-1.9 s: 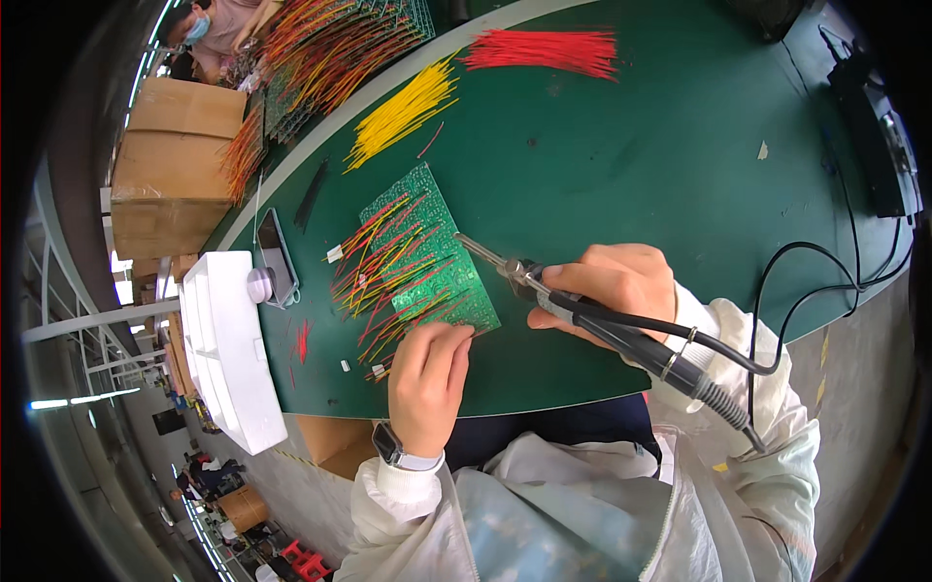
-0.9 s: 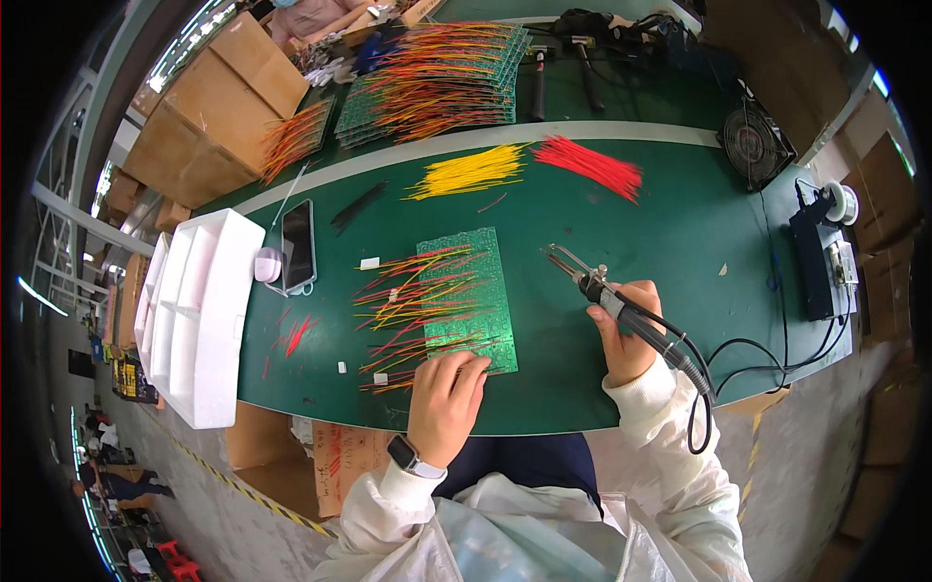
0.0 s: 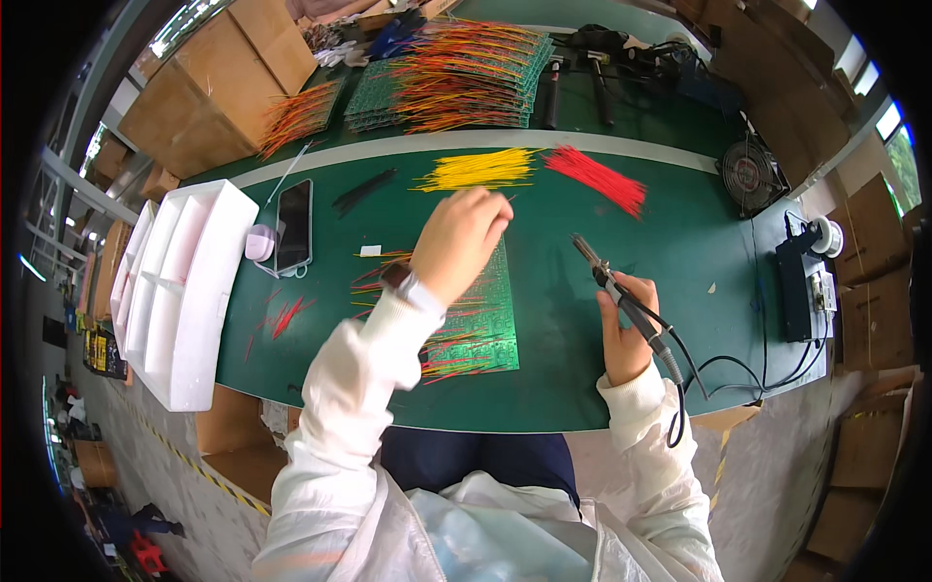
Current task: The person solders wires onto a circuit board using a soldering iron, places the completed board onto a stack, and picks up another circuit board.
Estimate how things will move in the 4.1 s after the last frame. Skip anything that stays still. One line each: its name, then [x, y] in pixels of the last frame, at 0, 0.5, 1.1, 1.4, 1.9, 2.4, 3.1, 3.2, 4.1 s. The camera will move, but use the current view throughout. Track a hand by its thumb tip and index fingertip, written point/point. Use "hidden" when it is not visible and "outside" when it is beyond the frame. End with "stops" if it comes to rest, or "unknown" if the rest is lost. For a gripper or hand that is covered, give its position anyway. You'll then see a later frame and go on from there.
soldering iron: [623, 298] [620, 304] [590, 262] [590, 264] [585, 278] [581, 280] [581, 286] [582, 285] [589, 281]
yellow wire: hidden hidden hidden hidden [482, 252] [485, 253] [484, 253] [484, 253] [449, 250]
yellow wire: hidden hidden [451, 190] [451, 190] [451, 190] [451, 190] [451, 190] [451, 190] [470, 188]
left hand: [502, 225]/[500, 218] [507, 172]/[502, 169] [483, 243]/[484, 236] [482, 251]/[482, 244] stops
right hand: [597, 291]/[616, 276] [597, 291]/[618, 277] [559, 255]/[584, 241] [565, 261]/[592, 246] [565, 276]/[597, 269] [556, 281]/[587, 268] [553, 286]/[587, 273] [554, 286]/[590, 272] [563, 279]/[596, 269]

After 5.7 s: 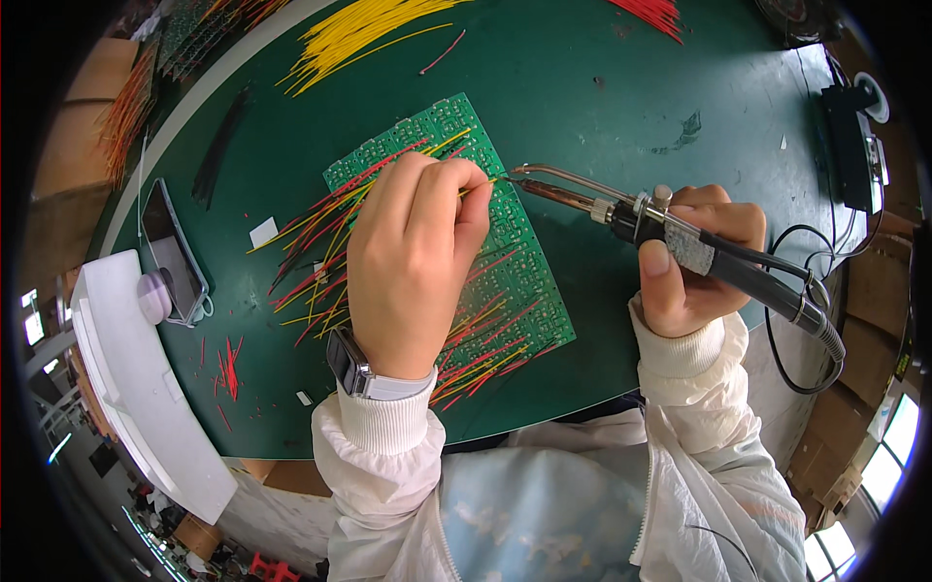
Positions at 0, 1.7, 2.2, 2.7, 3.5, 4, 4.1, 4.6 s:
soldering iron: [677, 242] [677, 239] [680, 242] [686, 243] [701, 298] [696, 306] [693, 305] [687, 305]
yellow wire: [463, 191] hidden [469, 190] [403, 220] stops
yellow wire: [371, 51] [371, 51] [371, 51] [405, 25] [483, 252] [477, 259] [477, 260] [461, 263]
right hand: [628, 247]/[687, 213] [627, 244]/[682, 211] [630, 245]/[689, 212] [641, 246]/[699, 215] [664, 309]/[720, 276] [653, 317]/[711, 279] [649, 317]/[706, 280] [640, 316]/[695, 278]

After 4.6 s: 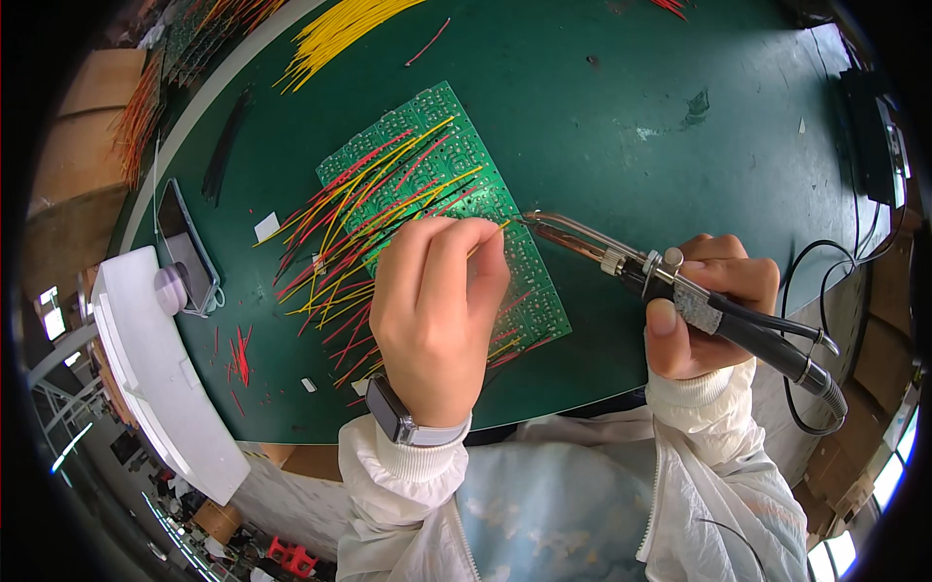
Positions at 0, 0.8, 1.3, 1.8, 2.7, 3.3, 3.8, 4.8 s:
soldering iron: [687, 301] [700, 294] [695, 292] [716, 304] [708, 324] [708, 336] [700, 340] [690, 355]
yellow wire: [457, 253] [434, 257] stops
yellow wire: hidden hidden hidden [344, 117] [520, 283] [520, 278] [509, 290] [534, 272]
right hand: [636, 311]/[698, 272] [650, 306]/[717, 269] [646, 301]/[711, 266] [670, 312]/[733, 278] [672, 335]/[731, 301] [663, 349]/[724, 308] [654, 355]/[713, 311] [645, 364]/[706, 319]

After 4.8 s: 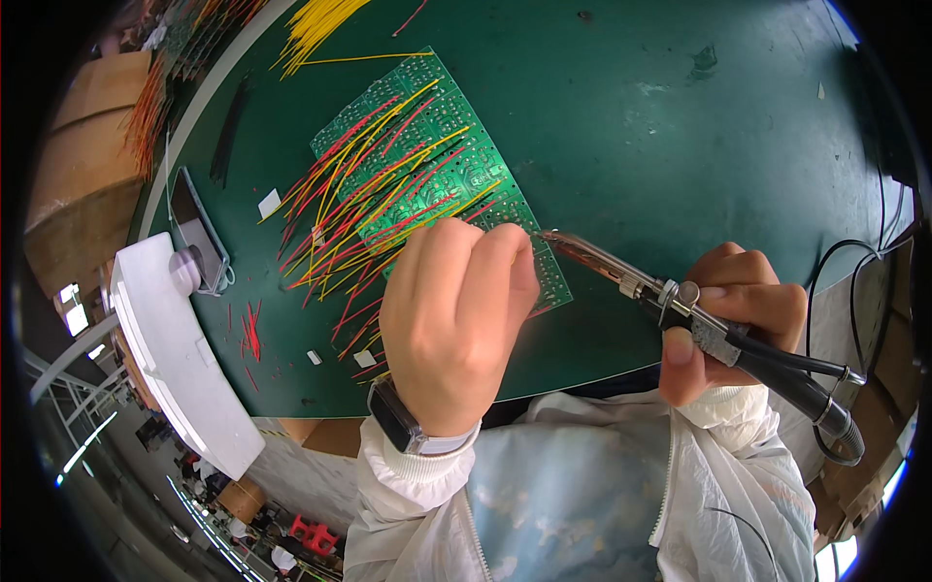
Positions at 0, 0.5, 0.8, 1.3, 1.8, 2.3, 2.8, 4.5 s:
soldering iron: [703, 329] [702, 332] [696, 335] [706, 332] [715, 326] [717, 327] [740, 316] [708, 379]
yellow wire: [534, 236] hidden hidden hidden [447, 279] stops
yellow wire: [361, 57] [361, 57] [361, 57] [361, 57] [361, 57] [381, 56] [449, 178] [548, 292]
right hand: [653, 337]/[720, 289] [653, 337]/[719, 300] [655, 341]/[715, 303] [662, 338]/[731, 305] [671, 335]/[738, 299] [668, 327]/[734, 292] [698, 323]/[761, 292] [667, 377]/[722, 355]

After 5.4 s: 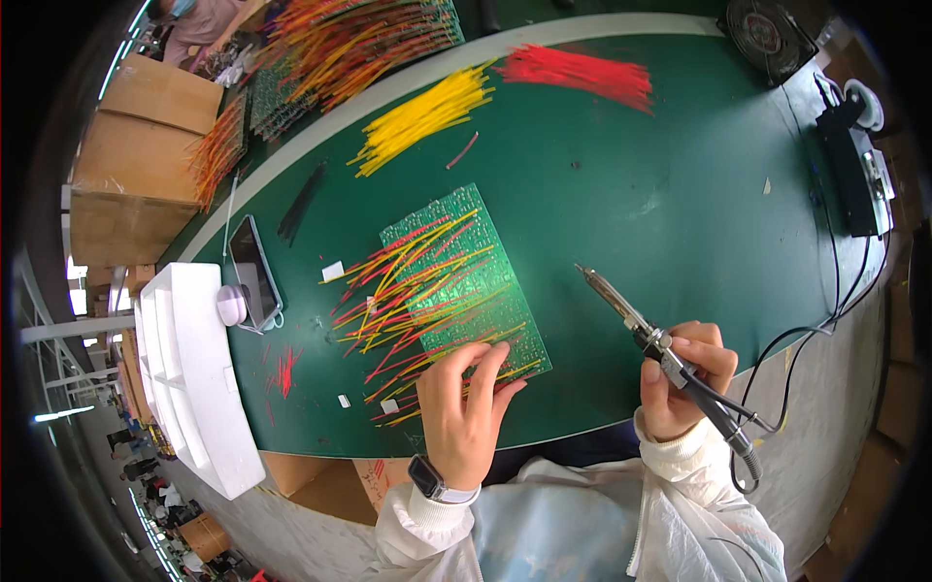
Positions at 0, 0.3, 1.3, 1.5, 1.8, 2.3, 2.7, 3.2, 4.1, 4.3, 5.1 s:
soldering iron: [667, 364] [669, 353] [662, 357] [658, 374] [661, 378] [657, 376] [659, 373] [641, 245] [599, 196] stops
red wire: hidden hidden hidden hidden hidden hidden [579, 30] [412, 199] [448, 193] stops
left hand: [518, 385]/[504, 350] [558, 506]/[525, 437] unknown
right hand: [639, 365]/[684, 344] [640, 351]/[675, 335] [617, 353]/[657, 334] [615, 356]/[649, 339] [611, 360]/[645, 345] [614, 361]/[646, 343] [616, 364]/[649, 345] [595, 246]/[631, 217] [570, 206]/[608, 181] [570, 207]/[608, 182] [565, 200]/[600, 175]

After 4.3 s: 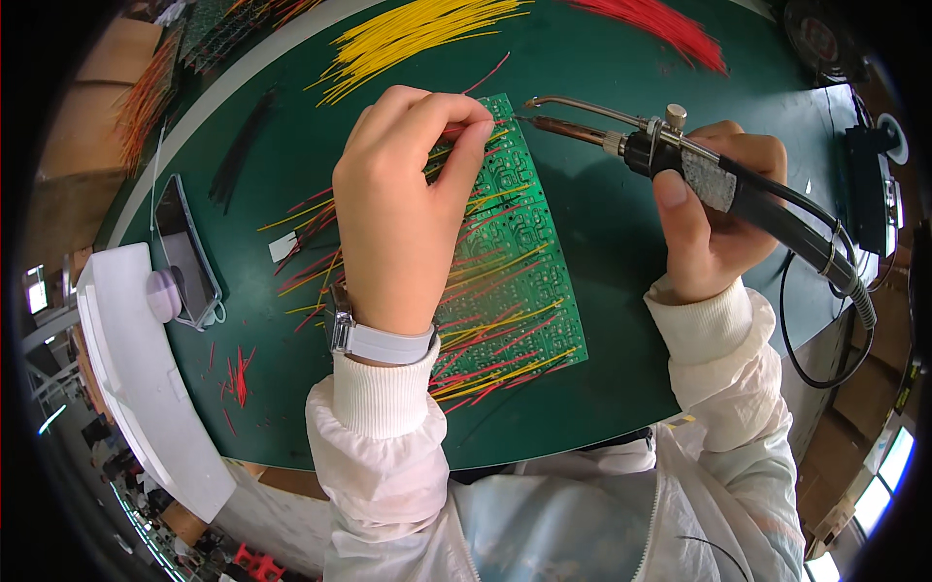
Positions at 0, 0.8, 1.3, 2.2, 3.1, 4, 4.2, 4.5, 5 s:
soldering iron: [696, 172] [693, 166] [703, 164] [829, 138] [729, 248] [702, 255] stops
right hand: [654, 177]/[707, 156] [647, 167]/[695, 142] [654, 167]/[711, 149] [806, 99]/[826, 116] [686, 250]/[731, 216] [663, 264]/[714, 221] stops

